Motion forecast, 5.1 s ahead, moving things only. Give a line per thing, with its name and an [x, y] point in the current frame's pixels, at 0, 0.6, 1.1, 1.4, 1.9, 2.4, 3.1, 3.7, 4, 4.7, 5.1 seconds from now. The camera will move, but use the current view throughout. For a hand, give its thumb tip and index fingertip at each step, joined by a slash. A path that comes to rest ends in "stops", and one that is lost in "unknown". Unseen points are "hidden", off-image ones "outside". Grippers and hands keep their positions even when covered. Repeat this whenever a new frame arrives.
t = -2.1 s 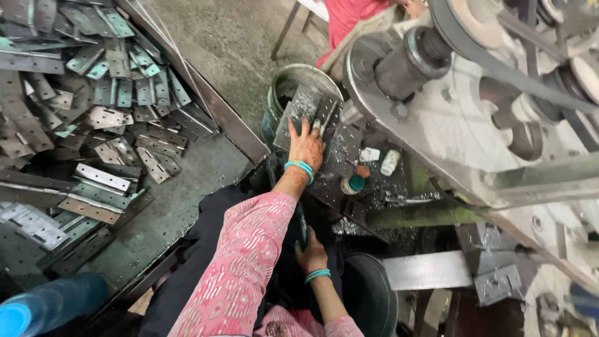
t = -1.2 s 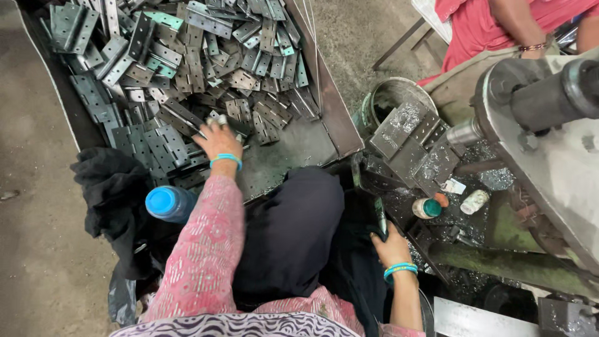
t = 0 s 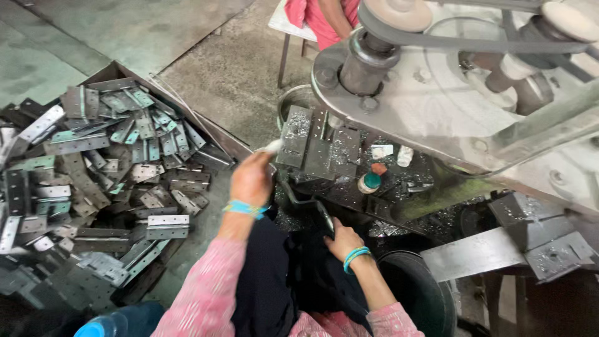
steel butt hinge: [270, 154] [316, 151] [313, 126] [311, 125] [309, 124] [307, 124] [305, 126] [307, 117] [306, 119] [307, 127] [311, 124]
metal drill press lever: [326, 218] [326, 217] [326, 211] [326, 217] [326, 218] [323, 227] [321, 233] [319, 226] [323, 219] [324, 217] [320, 233]
left hand: [261, 168]/[271, 152] [321, 170]/[317, 157] [317, 169]/[314, 161] [317, 165]/[315, 161] [317, 165]/[314, 161] [317, 162]/[315, 159] [318, 163]/[314, 159] [315, 156]/[313, 150] [313, 155]/[312, 150] [316, 154]/[312, 145] [319, 151]/[315, 142]

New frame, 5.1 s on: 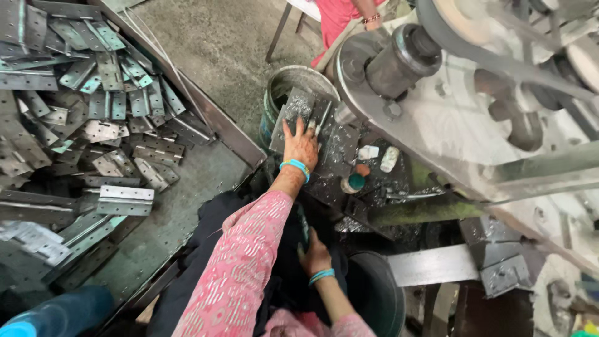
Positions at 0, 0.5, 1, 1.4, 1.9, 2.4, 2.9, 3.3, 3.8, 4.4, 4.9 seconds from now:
steel butt hinge: [324, 116] [321, 129] [314, 148] [316, 158] [337, 152] [310, 139] [312, 139] [315, 130] [318, 127] [321, 121] [319, 121]
metal drill press lever: [303, 227] [314, 214] [315, 216] [312, 211] [312, 213] [308, 219] [305, 223] [311, 214] [302, 227] [305, 220] [313, 212]
left hand: [317, 141]/[313, 131] [314, 158]/[309, 149] [303, 176]/[303, 167] [307, 166]/[310, 156] [309, 149]/[308, 134] [308, 159]/[306, 145] [307, 163]/[304, 155] [308, 151]/[306, 144] [311, 153]/[309, 145] [316, 151]/[310, 139] [314, 158]/[310, 147]
right hand: [299, 242]/[312, 223] [311, 232]/[321, 214] [310, 235]/[321, 215] [310, 230]/[321, 208] [346, 169]/[359, 161] [312, 180]/[315, 158] [302, 251]/[315, 225] [309, 239]/[321, 218] [295, 245]/[308, 224] [304, 244]/[315, 223] [312, 235]/[323, 214]

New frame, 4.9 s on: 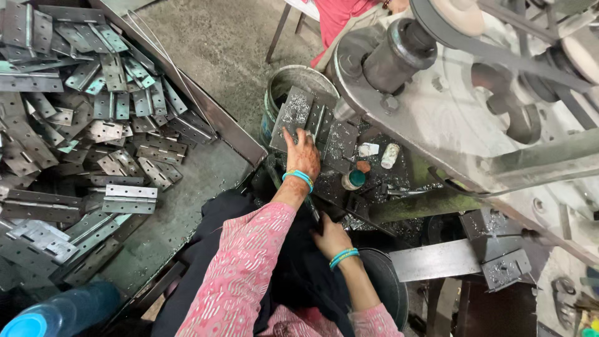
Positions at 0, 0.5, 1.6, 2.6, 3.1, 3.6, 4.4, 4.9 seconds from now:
shiny steel butt hinge: [129, 199] [129, 199] [129, 199] [149, 223] [172, 241] [177, 235] [314, 149] [318, 118]
metal drill press lever: [314, 212] [306, 225] [316, 214] [313, 217] [314, 217] [315, 217] [312, 214] [305, 226]
left hand: [314, 158]/[310, 148] [314, 155]/[310, 147] [196, 164]/[195, 161] [166, 219]/[166, 207] [181, 238]/[169, 221] [172, 225]/[162, 202] [310, 162]/[303, 147] [313, 159]/[307, 151]
right hand: [314, 234]/[324, 213] [301, 241]/[314, 221] [315, 233]/[327, 211] [313, 237]/[319, 215] [313, 238]/[321, 215] [313, 238]/[323, 214] [309, 237]/[321, 212] [302, 248]/[314, 224]

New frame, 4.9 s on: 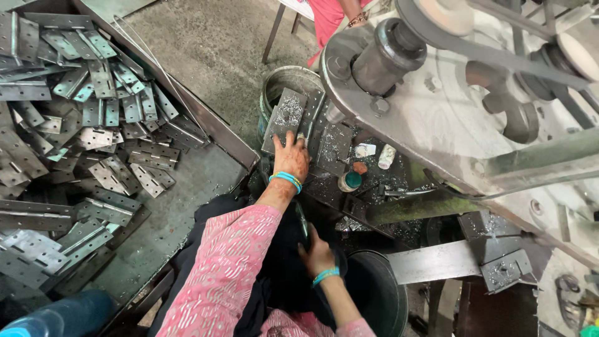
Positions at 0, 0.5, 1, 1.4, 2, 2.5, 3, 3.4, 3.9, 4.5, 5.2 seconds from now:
shiny steel butt hinge: [313, 117] [311, 115] [314, 113] [313, 112] [310, 123] [313, 119] [313, 120] [307, 149] [307, 162] [318, 156] [308, 137]
metal drill press lever: [302, 225] [309, 213] [307, 215] [299, 227] [299, 229] [306, 219] [306, 220] [309, 215] [309, 215] [321, 234] [308, 220]
left hand: [309, 158]/[303, 150] [306, 160]/[303, 152] [306, 155]/[304, 147] [305, 151]/[303, 145] [305, 144]/[304, 136] [310, 144]/[306, 133] [308, 144]/[306, 137] [299, 179]/[298, 172] [305, 165]/[306, 155] [297, 152]/[294, 132] [305, 159]/[304, 150]
right hand: [300, 247]/[311, 223] [310, 233]/[319, 211] [305, 239]/[317, 218] [295, 246]/[306, 227] [295, 248]/[308, 229] [306, 242]/[316, 219] [304, 243]/[316, 220] [306, 233]/[316, 212] [311, 235]/[319, 211] [333, 170]/[339, 159] [303, 245]/[315, 218]

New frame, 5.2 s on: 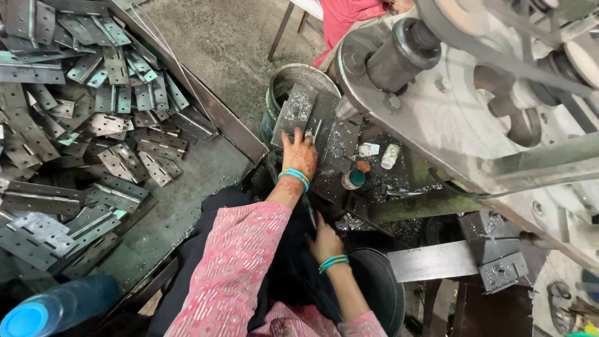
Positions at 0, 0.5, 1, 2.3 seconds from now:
shiny steel butt hinge: [316, 133] [316, 132] [316, 132] [320, 119]

